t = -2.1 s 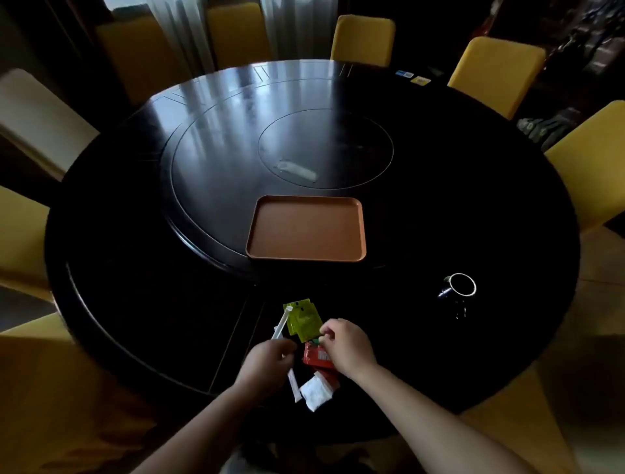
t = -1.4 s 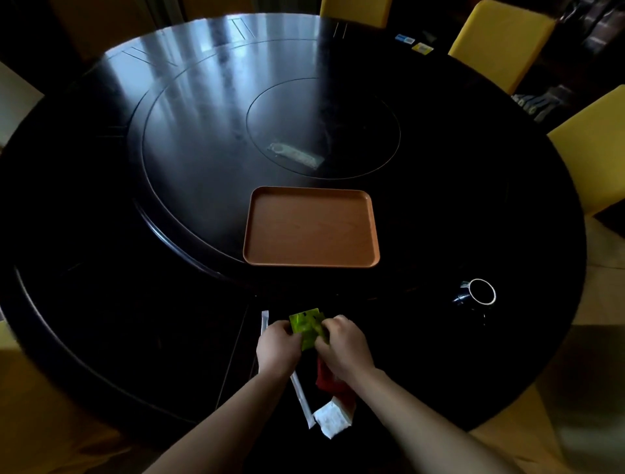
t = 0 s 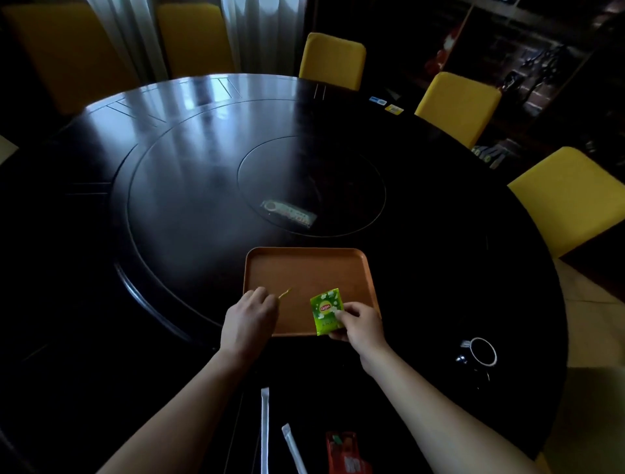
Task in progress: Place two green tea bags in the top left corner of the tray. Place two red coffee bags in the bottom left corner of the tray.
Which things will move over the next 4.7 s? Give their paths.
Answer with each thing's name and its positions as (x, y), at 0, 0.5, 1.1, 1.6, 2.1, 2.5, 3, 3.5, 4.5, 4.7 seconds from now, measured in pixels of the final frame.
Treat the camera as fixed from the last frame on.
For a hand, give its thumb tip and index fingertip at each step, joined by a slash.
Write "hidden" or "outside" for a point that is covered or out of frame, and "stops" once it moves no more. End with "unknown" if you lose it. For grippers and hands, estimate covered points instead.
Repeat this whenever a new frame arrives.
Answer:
green tea bag: (281, 295) (289, 295) (280, 289) (272, 273) (267, 266) stops
green tea bag: (327, 311) (328, 292) (319, 290) (303, 274) (295, 267) stops
red coffee bag: outside outside outside outside outside outside outside outside (341, 435) (322, 426)
red coffee bag: (343, 453) (343, 453) (343, 453) (343, 453) (343, 453) (343, 453) (343, 453) (343, 453) (367, 445) (360, 444)
left hand: (270, 314)/(268, 314) (288, 326)/(295, 309) (280, 319)/(282, 306) (273, 302)/(275, 289) (276, 291)/(272, 274) (275, 290)/(269, 278) (276, 291)/(272, 274) (268, 361)/(272, 343) (332, 449)/(337, 441) (321, 429)/(321, 428)
right hand: (336, 309)/(331, 311) (334, 291)/(338, 289) (322, 300)/(328, 288) (303, 283)/(311, 272) (293, 275)/(303, 263) (291, 274)/(299, 262) (292, 273)/(301, 260) (327, 331)/(329, 323) (393, 458)/(385, 453) (389, 469)/(381, 443)

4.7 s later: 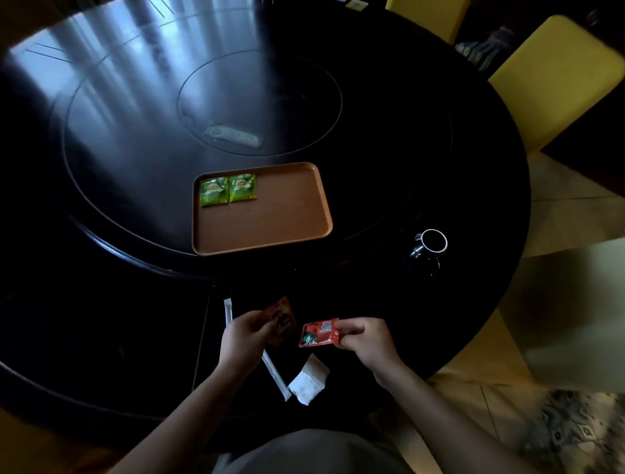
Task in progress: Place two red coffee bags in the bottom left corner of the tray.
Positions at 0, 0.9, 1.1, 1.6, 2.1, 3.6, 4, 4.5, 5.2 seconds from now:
red coffee bag: (278, 321) (218, 289) (213, 269) (215, 220) (217, 215) (223, 221) (219, 218) stops
red coffee bag: (320, 333) (291, 280) (285, 263) (273, 217) (267, 217) (255, 219) (250, 217) stops
left hand: (275, 322)/(276, 321) (214, 284)/(221, 288) (209, 264)/(215, 266) (217, 220)/(211, 217) (216, 221)/(209, 217) (225, 237)/(224, 223) (220, 243)/(222, 227) (218, 237)/(222, 224) (217, 239)/(219, 221)
right hand: (340, 345)/(333, 326) (303, 284)/(304, 286) (293, 268)/(298, 263) (284, 220)/(288, 214) (277, 219)/(281, 214) (256, 226)/(257, 212) (251, 223)/(252, 210) stops

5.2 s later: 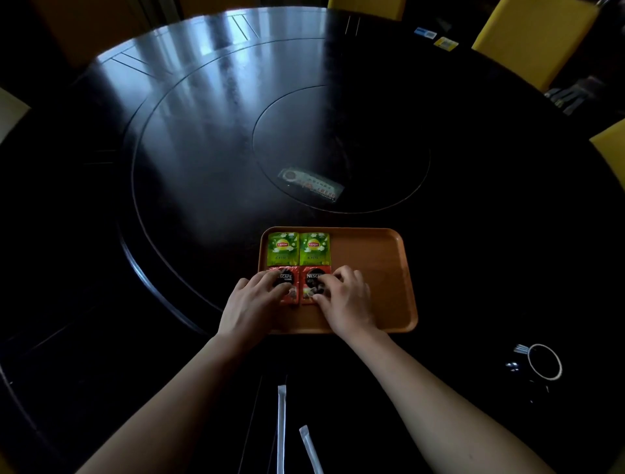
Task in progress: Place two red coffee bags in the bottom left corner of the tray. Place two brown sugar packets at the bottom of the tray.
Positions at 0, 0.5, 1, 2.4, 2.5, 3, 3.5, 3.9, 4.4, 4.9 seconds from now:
brown sugar packet: hidden hidden hidden (357, 420) (348, 407) (285, 311) (285, 317) stops
brown sugar packet: hidden hidden hidden (275, 429) (265, 418) (245, 386) (243, 383) (249, 386) (297, 346) (334, 313)
left hand: (280, 309)/(285, 288) (289, 365)/(292, 351) outside (274, 420)/(269, 436) (262, 408)/(257, 424) (242, 379)/(242, 389) (242, 377)/(242, 383) (246, 379)/(248, 384) (299, 356)/(298, 349) (240, 290)/(235, 270)
right hand: (316, 295)/(321, 277) (349, 336)/(350, 327) outside (373, 425)/(366, 428) (361, 405)/(355, 406) (301, 317)/(297, 315) (302, 320)/(298, 326) (298, 323)/(295, 321) (304, 329)/(303, 346) (350, 304)/(347, 304)

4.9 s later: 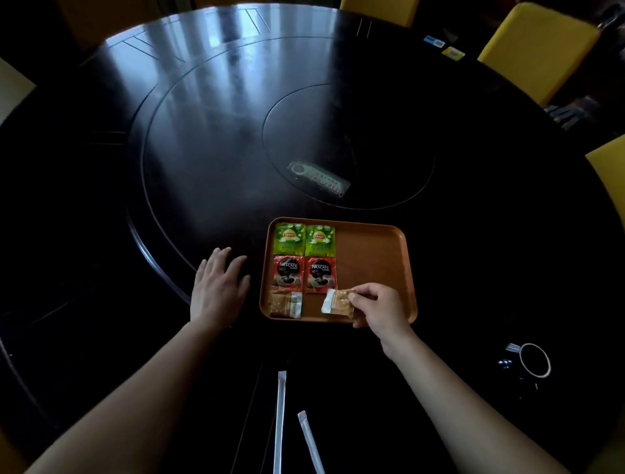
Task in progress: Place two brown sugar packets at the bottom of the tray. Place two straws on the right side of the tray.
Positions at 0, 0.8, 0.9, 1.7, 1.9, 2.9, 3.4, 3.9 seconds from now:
brown sugar packet: (338, 303) (339, 309) (338, 307) (325, 307) (320, 307) stops
white wrapped straw: (314, 453) (314, 453) (314, 453) (314, 453) (314, 453) (314, 453) outside (321, 472)
left hand: (245, 277)/(241, 258) (247, 276)/(241, 256) (245, 277)/(240, 256) (283, 332)/(286, 314) (284, 332)/(286, 313) (272, 372)/(271, 373) (294, 433)/(274, 431) (272, 430)/(273, 440)
right hand: (354, 296)/(352, 295) (342, 303)/(356, 288) (335, 302)/(351, 290) (326, 308)/(339, 299) (322, 307)/(334, 297) (331, 344)/(334, 347) (309, 460)/(328, 455) (321, 465)/(328, 465)

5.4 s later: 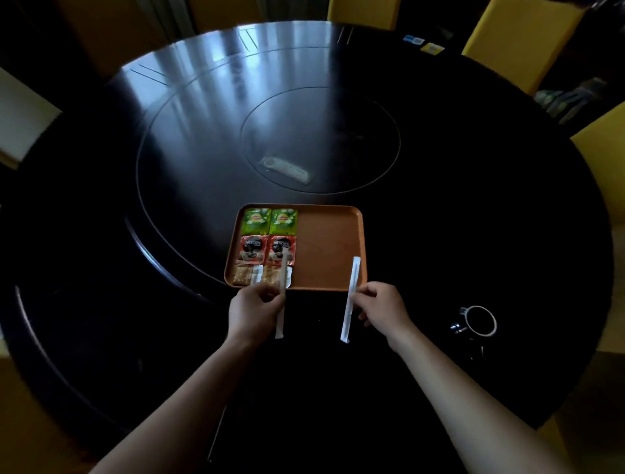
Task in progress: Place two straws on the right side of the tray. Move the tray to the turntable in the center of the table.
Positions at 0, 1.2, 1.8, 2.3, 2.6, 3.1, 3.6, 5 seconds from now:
white wrapped straw: (282, 292) (310, 239) (313, 243) (310, 239) stops
white wrapped straw: (351, 299) (335, 248) (331, 244) (328, 239) stops
brown rectangular tray: (297, 246) (297, 246) (297, 246) (297, 246) (297, 246) (296, 246) (297, 230) (316, 155)
left hand: (286, 290)/(286, 294) (316, 258)/(316, 252) (318, 262)/(314, 249) (311, 255)/(310, 240) (246, 253)/(242, 250) (232, 255)/(235, 254) (231, 235)/(235, 234) (262, 163)/(263, 165)
right hand: (351, 293)/(351, 299) (333, 252)/(336, 247) (331, 257)/(334, 247) (340, 250)/(342, 243) (363, 257)/(368, 253) (365, 255)/(372, 256) (367, 240)/(369, 243) (372, 160)/(373, 165)

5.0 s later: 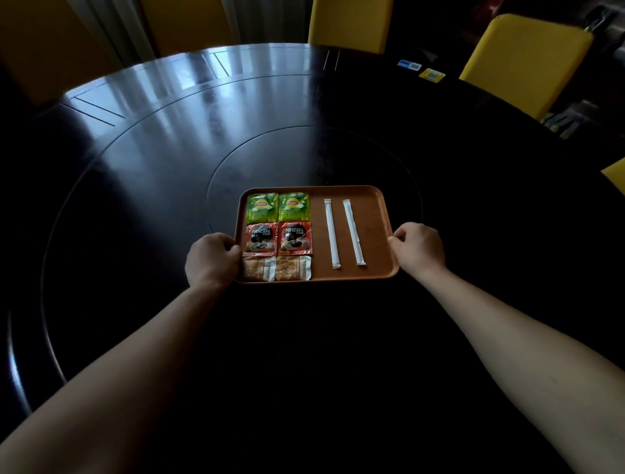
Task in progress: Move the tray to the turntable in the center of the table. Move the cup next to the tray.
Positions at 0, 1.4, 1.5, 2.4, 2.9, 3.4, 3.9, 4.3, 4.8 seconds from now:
brown rectangular tray: (314, 233) (312, 237) (311, 234) (306, 196) (305, 187) (305, 187) (310, 193) stops
left hand: (236, 246)/(238, 245) (256, 288)/(234, 266) (256, 285)/(234, 264) (256, 238)/(242, 222) (253, 227)/(241, 214) (255, 228)/(242, 214) (305, 317)/(293, 285) (395, 399)/(389, 354) (391, 397)/(380, 353)
right hand: (393, 235)/(395, 242) (362, 281)/(389, 267) (360, 277)/(387, 263) (352, 229)/(377, 217) (350, 220)/(374, 209) (351, 220)/(373, 206) (378, 259)/(395, 247) outside/(502, 460) outside

